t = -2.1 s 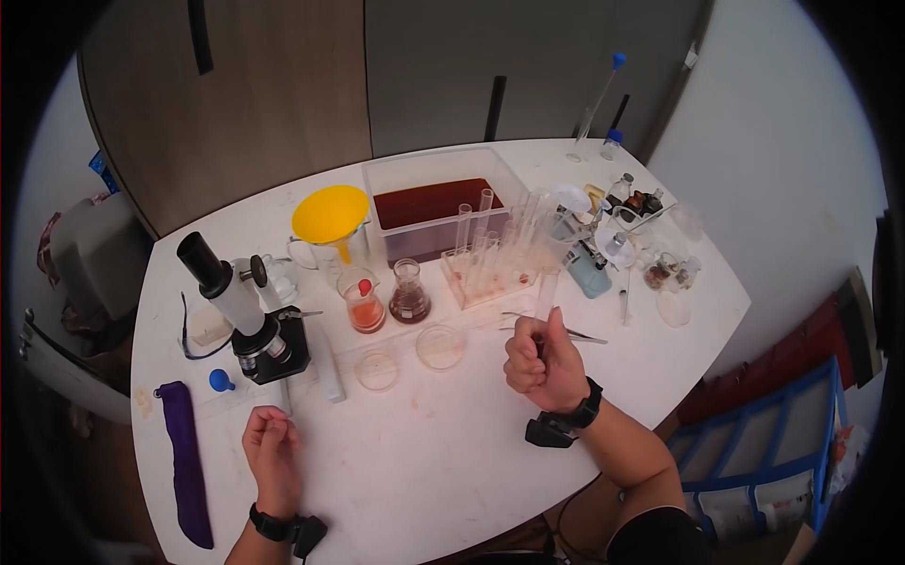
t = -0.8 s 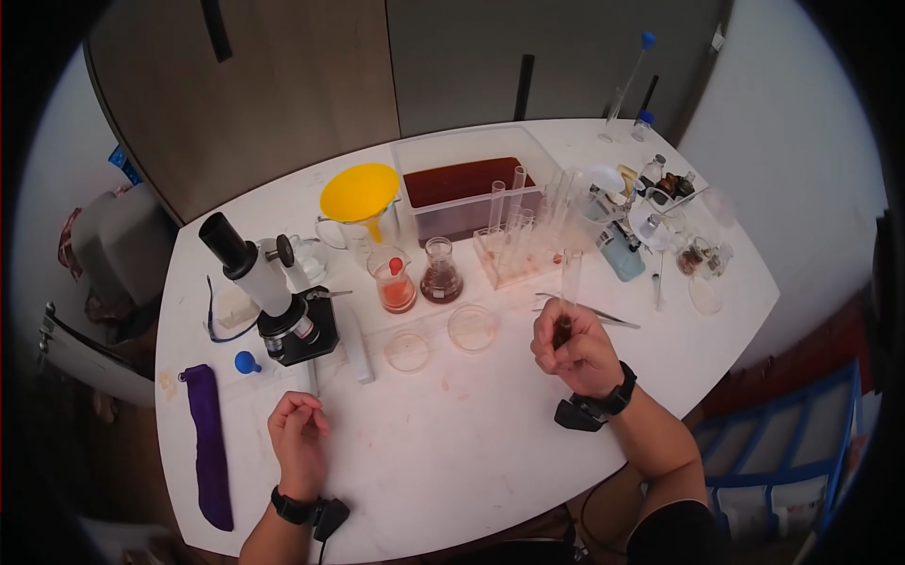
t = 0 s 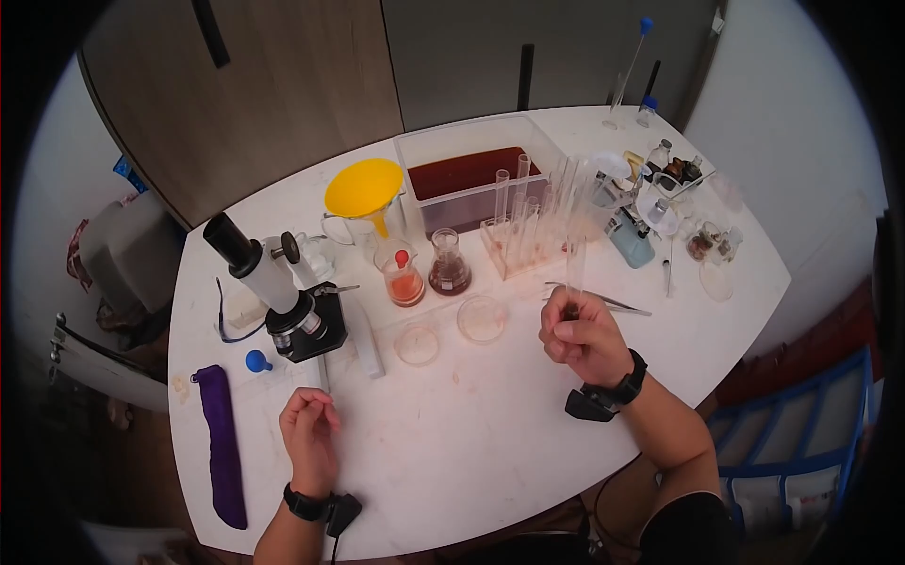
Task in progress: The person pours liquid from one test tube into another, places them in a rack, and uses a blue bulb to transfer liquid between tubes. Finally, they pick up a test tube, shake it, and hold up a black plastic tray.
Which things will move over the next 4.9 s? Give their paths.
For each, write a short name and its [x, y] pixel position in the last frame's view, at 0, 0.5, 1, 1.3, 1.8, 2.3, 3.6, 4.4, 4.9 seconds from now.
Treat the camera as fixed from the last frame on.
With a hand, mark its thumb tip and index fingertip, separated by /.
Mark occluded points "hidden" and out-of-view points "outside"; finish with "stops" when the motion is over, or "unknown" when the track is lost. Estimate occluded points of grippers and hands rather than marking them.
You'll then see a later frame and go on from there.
glass test tube with dark liquid: [574, 277] [575, 284] [578, 283] [577, 282] [577, 283] [573, 281] [551, 316] [545, 310] [554, 329]
right hand: [557, 331]/[555, 327] [570, 307]/[559, 324] [551, 328]/[540, 329] [552, 324]/[543, 327] [555, 330]/[546, 330] [553, 326]/[544, 327] [536, 355]/[525, 357] [530, 353]/[521, 354] [536, 341]/[531, 344]

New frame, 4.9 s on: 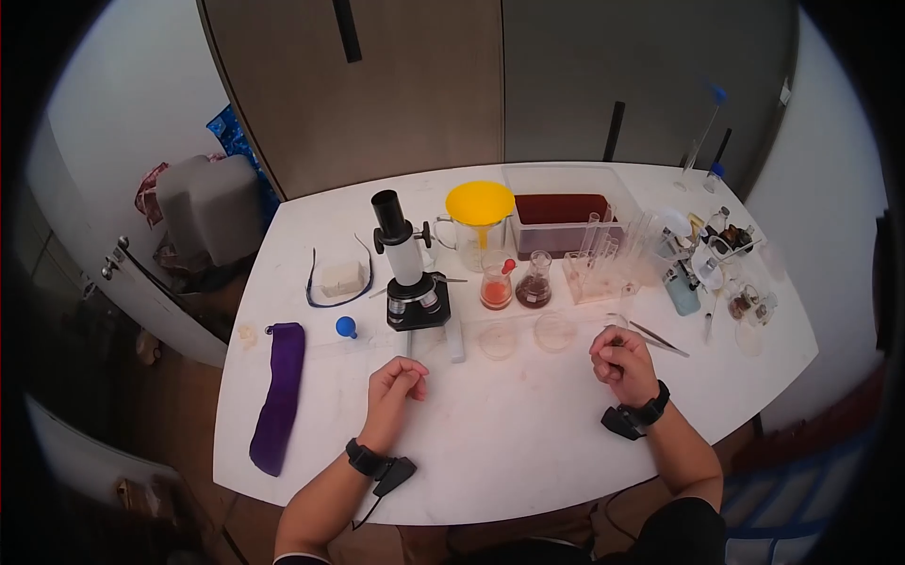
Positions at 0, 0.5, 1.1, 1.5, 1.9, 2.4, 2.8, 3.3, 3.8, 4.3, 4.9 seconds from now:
glass test tube with dark liquid: [615, 343] [624, 350] [581, 305] [525, 320] [466, 362] [439, 388] [371, 367] [323, 360] [331, 365] [333, 367] [339, 366]
left hand: [413, 372]/[425, 375] [411, 368]/[422, 371] [370, 357]/[382, 359] [358, 345]/[369, 346] [456, 377]/[457, 340] [479, 385]/[496, 388] [408, 358]/[406, 391] [356, 343]/[355, 383] [365, 351]/[361, 388] stops
right hand: [600, 350]/[595, 352] [614, 341]/[604, 347] [574, 301]/[564, 315] [538, 316]/[508, 329] [474, 373]/[454, 378] [454, 417]/[443, 407] [474, 402]/[457, 382] [645, 299]/[647, 328] [653, 290]/[662, 327] [652, 290]/[657, 325] [641, 294]/[649, 328]

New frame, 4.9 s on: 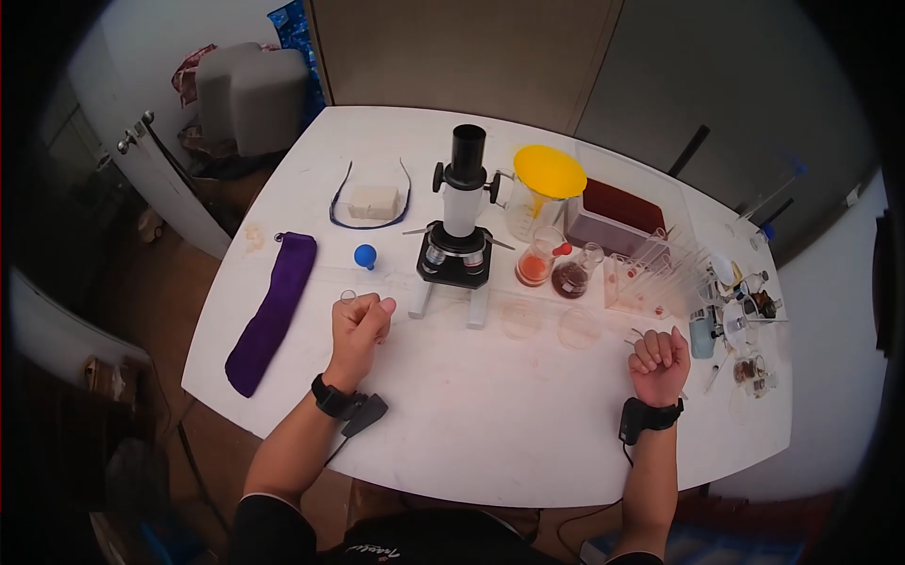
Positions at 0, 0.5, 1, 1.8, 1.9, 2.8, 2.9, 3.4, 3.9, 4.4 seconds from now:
glass test tube with dark liquid: [349, 302] [353, 298] [352, 297] [359, 299] [358, 300] [354, 285] [355, 287] [366, 295] [317, 283] [316, 276]
left hand: [388, 300]/[366, 332] [392, 299]/[370, 333] [374, 301]/[365, 328] [339, 288]/[388, 313] [337, 290]/[386, 315] [338, 278]/[370, 306] [338, 278]/[371, 307] [350, 284]/[380, 298] [302, 270]/[330, 292] [300, 267]/[329, 287]
right hand: [674, 327]/[669, 363] [674, 327]/[667, 361] [676, 328]/[667, 360] [676, 330]/[664, 359] [676, 330]/[663, 359] [667, 337]/[649, 342] [662, 339]/[642, 341] [522, 360]/[511, 347] [356, 284]/[348, 241] [362, 277]/[361, 261]

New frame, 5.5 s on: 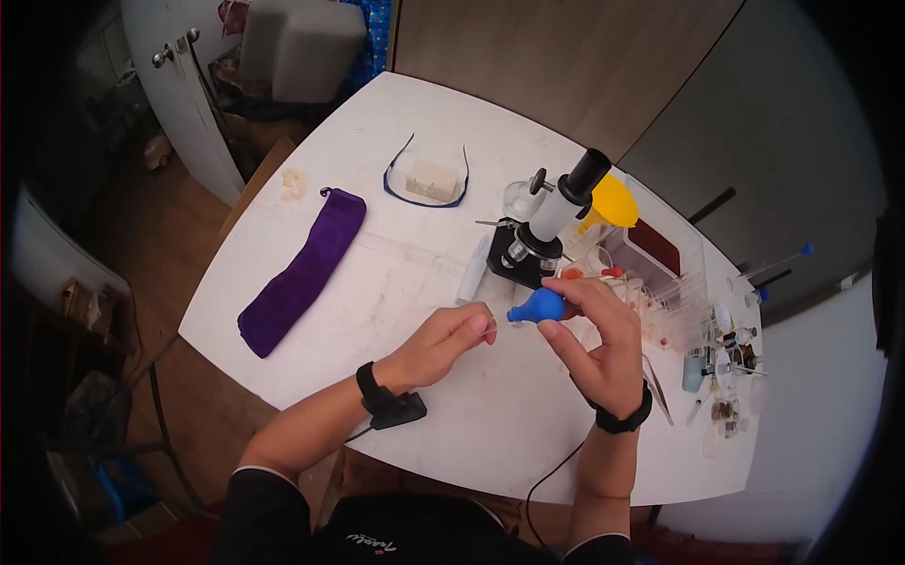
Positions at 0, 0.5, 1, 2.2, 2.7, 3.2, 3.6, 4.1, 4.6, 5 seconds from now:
glass test tube with dark liquid: [479, 326] [479, 335] [484, 336] [486, 336] [481, 341] [483, 342] [497, 338] [500, 338] [494, 335] [493, 341]
left hand: [485, 317]/[489, 340] [488, 324]/[486, 344] [489, 328]/[488, 350] [490, 325]/[489, 349] [484, 309]/[497, 350] [488, 317]/[499, 353] [497, 326]/[509, 342] [501, 336]/[510, 335] stops
right hand: [546, 326]/[553, 283] [538, 331]/[543, 292] [537, 327]/[544, 299] [536, 324]/[541, 295] [530, 325]/[538, 290] [524, 319]/[541, 281] [533, 315]/[545, 282] [540, 316]/[545, 283] [532, 335]/[540, 289] [532, 334]/[539, 290]

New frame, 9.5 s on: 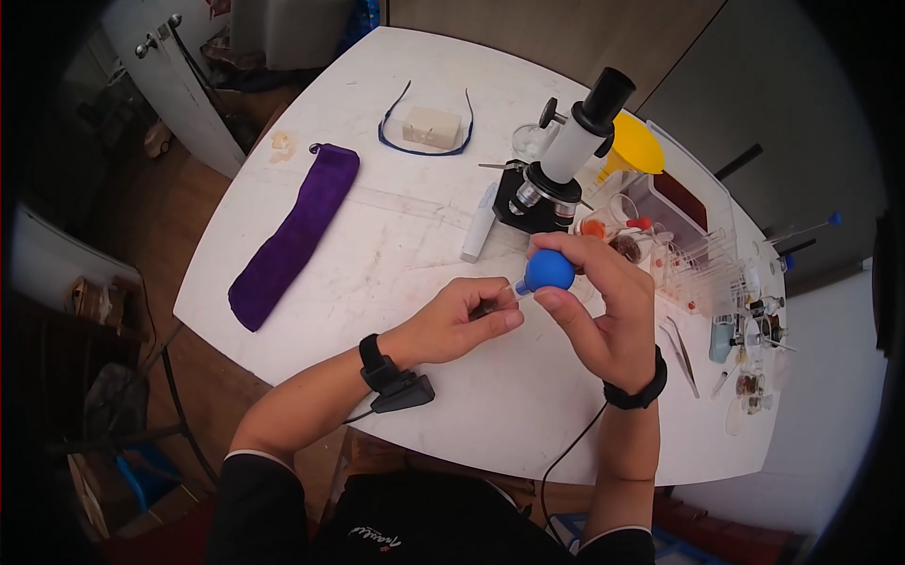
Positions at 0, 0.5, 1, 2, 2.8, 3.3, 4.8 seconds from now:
glass test tube with dark liquid: [492, 302] [494, 305] [493, 306] [492, 305] [494, 301] [504, 289] [504, 288]
blue rubber bulb: [549, 273] [548, 275] [547, 274] [538, 272] [548, 264] [554, 250] [552, 247]
left hand: [519, 317]/[505, 326] [519, 317]/[506, 329] [518, 321]/[511, 329] [516, 317]/[503, 327] [518, 320]/[511, 322] [502, 281]/[521, 307] [501, 286]/[523, 299]
right hand: [534, 295]/[543, 241] [535, 290]/[542, 251] [535, 279]/[541, 257] [527, 295]/[538, 242] [548, 276]/[548, 223] [558, 259]/[561, 223] [550, 262]/[559, 215]

